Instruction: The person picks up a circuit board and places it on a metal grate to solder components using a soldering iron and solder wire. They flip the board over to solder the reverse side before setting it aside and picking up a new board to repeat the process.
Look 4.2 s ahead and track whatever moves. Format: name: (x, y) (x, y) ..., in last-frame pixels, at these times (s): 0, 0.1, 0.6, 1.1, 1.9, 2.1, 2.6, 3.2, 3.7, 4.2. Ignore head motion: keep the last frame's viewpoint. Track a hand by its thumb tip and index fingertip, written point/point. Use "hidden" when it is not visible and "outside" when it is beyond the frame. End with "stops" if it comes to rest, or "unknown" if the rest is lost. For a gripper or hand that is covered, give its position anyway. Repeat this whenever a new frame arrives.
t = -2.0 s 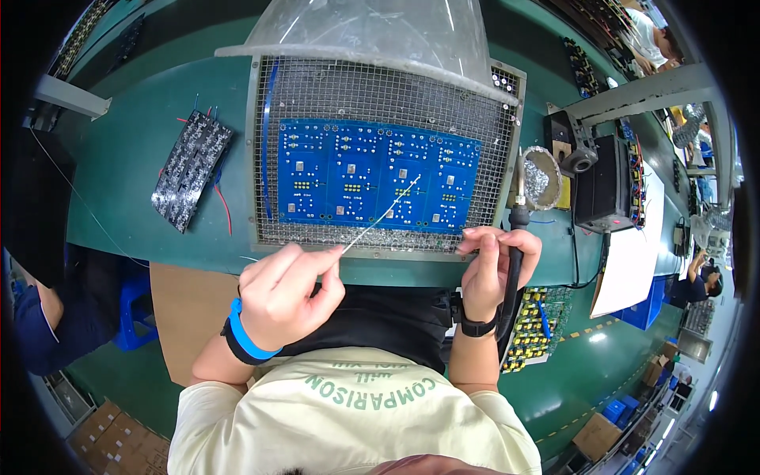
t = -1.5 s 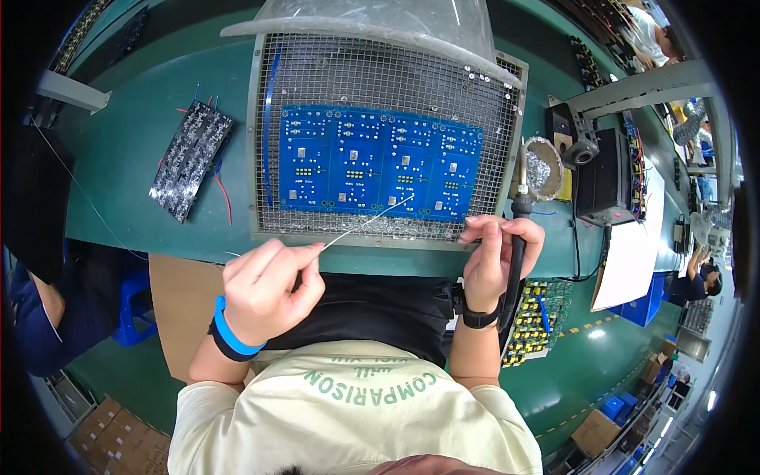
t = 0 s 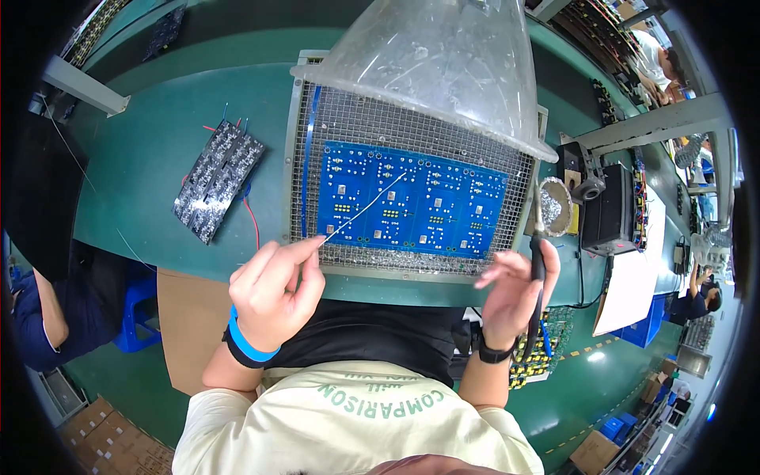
blue circuit board: (413, 201) (413, 201) (413, 201) (413, 201) (408, 270) (401, 271) (400, 278) (407, 276) (426, 205) (425, 197)
black-handled soldering iron: (538, 241) (530, 255) (441, 248) (449, 248) (534, 273) (519, 283) (517, 301) (531, 277) (548, 246) (485, 281)
silver solder wire: (363, 210) (362, 212) (370, 216) (345, 197) (327, 179) (317, 205) (353, 231) (409, 212) (442, 131) (435, 125)
left hand: (306, 253)/(315, 237) (304, 257)/(313, 241) (312, 258)/(322, 241) (297, 248)/(305, 225) (295, 267)/(300, 258) (299, 289)/(315, 278) (324, 305)/(350, 301) (324, 293)/(380, 278) (359, 179)/(400, 166) (356, 170)/(397, 157)
right hand: (545, 278)/(543, 244) (533, 300)/(535, 243) (444, 278)/(449, 238) (456, 277)/(459, 240) (494, 276)/(522, 275) (484, 287)/(504, 291) (483, 301)/(496, 310) (488, 286)/(515, 287) (532, 250)/(550, 235) (494, 307)/(501, 281)

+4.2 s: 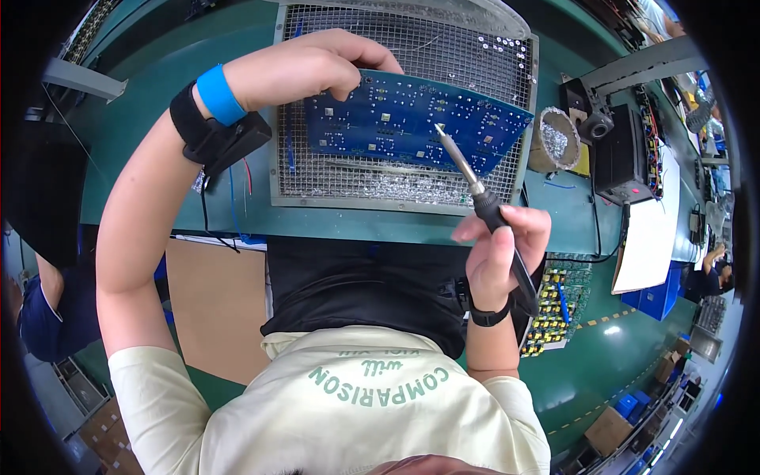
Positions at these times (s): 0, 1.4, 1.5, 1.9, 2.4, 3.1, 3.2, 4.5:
black-handled soldering iron: (487, 205) (462, 178) (463, 178) (466, 176) (463, 177) (458, 177) (459, 177) (466, 181)
left hand: (336, 93)/(382, 85) (336, 97)/(388, 89) (336, 98)/(388, 89) (335, 96)/(384, 87) (334, 99)/(383, 89) (337, 102)/(387, 92) (337, 102)/(386, 92) (377, 67)/(382, 90)
right hand: (500, 234)/(506, 206) (454, 204)/(461, 192) (458, 203)/(462, 191) (463, 202)/(466, 188) (462, 205)/(462, 187) (457, 205)/(458, 191) (457, 205)/(458, 191) (462, 205)/(466, 194)

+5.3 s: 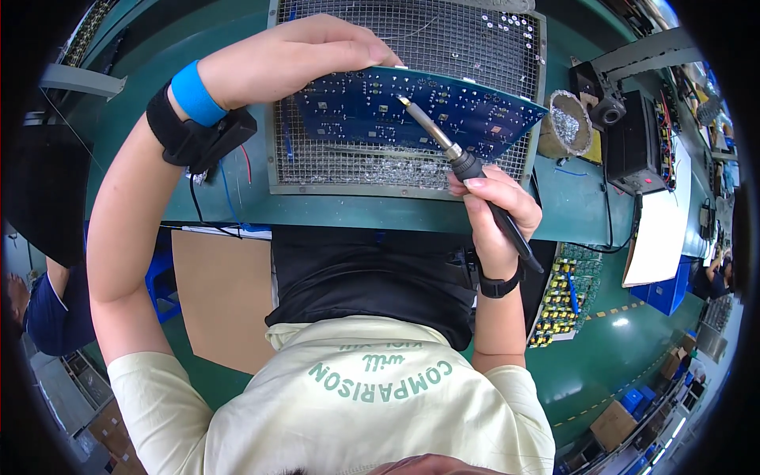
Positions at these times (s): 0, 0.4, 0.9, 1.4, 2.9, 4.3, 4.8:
black-handled soldering iron: (465, 166) (462, 166) (470, 170) (469, 171) (547, 186) (484, 135) (500, 150)
silver solder wire: (411, 33) (407, 38) (409, 40) hidden (355, 25) (368, 124) (347, 127)
right hand: (462, 194)/(465, 183) (459, 192)/(463, 184) (467, 195)/(472, 185) (465, 198)/(469, 186) (552, 216)/(560, 184) (516, 146)/(502, 126) (534, 170)/(523, 142)

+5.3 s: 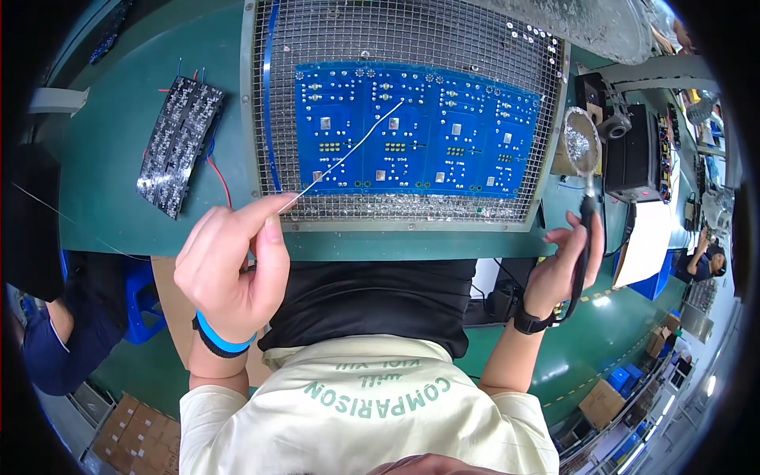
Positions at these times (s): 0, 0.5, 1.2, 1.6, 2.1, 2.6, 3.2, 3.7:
black-handled soldering iron: (589, 205) (548, 212) (474, 188) (497, 198) (578, 198) (584, 193) (588, 193) (593, 198)
silver solder wire: (348, 153) (361, 155) (346, 150) (338, 148) (359, 149) (302, 124) (305, 140) (285, 144)
left hand: (264, 219)/(279, 199) (279, 216)/(297, 195) unknown
right hand: (576, 223)/(586, 204) (547, 243)/(568, 217) (474, 224)/(479, 200) (489, 230)/(499, 209) (576, 221)/(587, 205) (579, 213)/(591, 197) (584, 214)/(594, 198) (585, 218)/(597, 203)

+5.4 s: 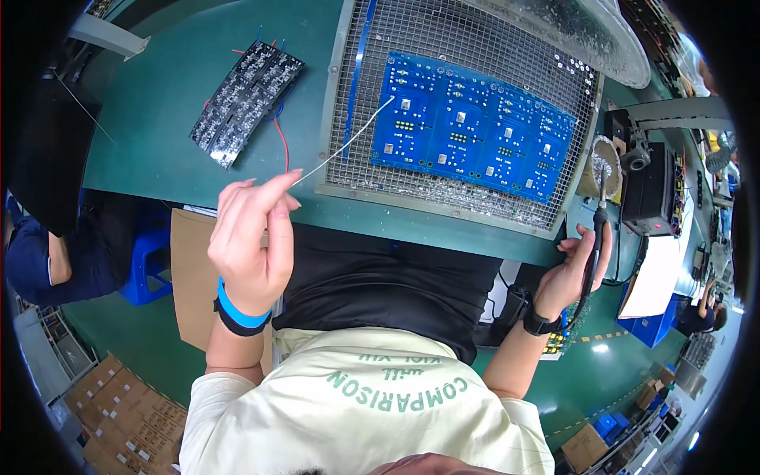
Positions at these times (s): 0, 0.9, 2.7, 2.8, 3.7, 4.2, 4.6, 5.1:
black-handled soldering iron: (601, 217) (600, 215) (600, 226) (600, 225) (525, 222) (511, 217) (522, 212) (599, 213)
silver solder wire: (347, 144) (358, 196) (362, 140) (363, 140) (421, 180) (427, 176) (429, 164) hidden
left hand: (278, 199)/(298, 175) (284, 235)/(304, 219) (301, 186)/(304, 166) (300, 186)/(304, 166) (334, 204)/(353, 187) (346, 192)/(365, 177) (348, 182)/(365, 166) (326, 92)/(322, 56)
right hand: (591, 235)/(605, 222) (590, 233)/(604, 220) (588, 240)/(602, 231) (588, 240)/(602, 231) (537, 251)/(543, 222) (514, 245)/(526, 222) (523, 243)/(536, 220) (589, 242)/(595, 216)

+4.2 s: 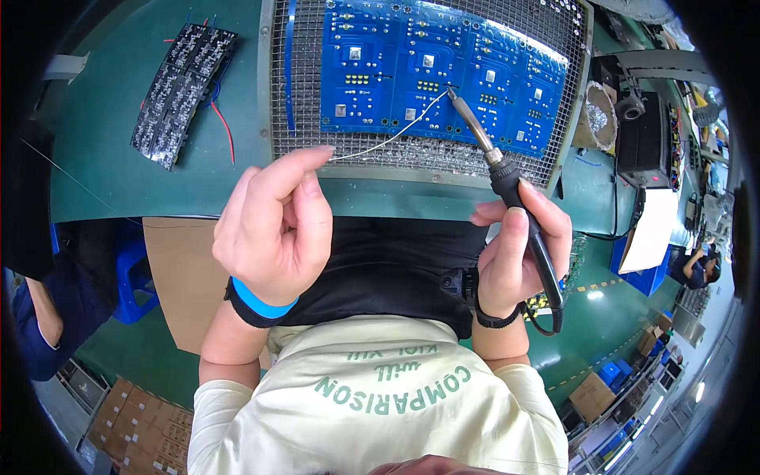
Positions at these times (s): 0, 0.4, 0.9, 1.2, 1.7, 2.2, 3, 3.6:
blue circuit board: (446, 74) (446, 74) (446, 74) (446, 74) (457, 179) (445, 199) (453, 304) (460, 227)
black-handled soldering iron: (503, 177) (516, 170) (604, 167) (601, 154) (591, 167) (573, 174) (570, 186) (552, 164)
silver solder wire: (394, 137) (394, 122) hidden hidden hidden (462, 102) (490, 223) hidden
left hand: (297, 171)/(316, 149) (297, 158)/(313, 136) (248, 54)/(240, 15) (341, 28)/outside (288, 180)/(292, 151) (343, 173)/(433, 133) (348, 353)/(448, 273) (366, 411)/(507, 241)
right hand: (510, 210)/(522, 182) (520, 207)/(533, 179) (594, 201)/(599, 171) (587, 183)/(604, 157) (555, 186)/(588, 176) (542, 206)/(566, 193) (554, 227)/(571, 206) (532, 210)/(557, 175)

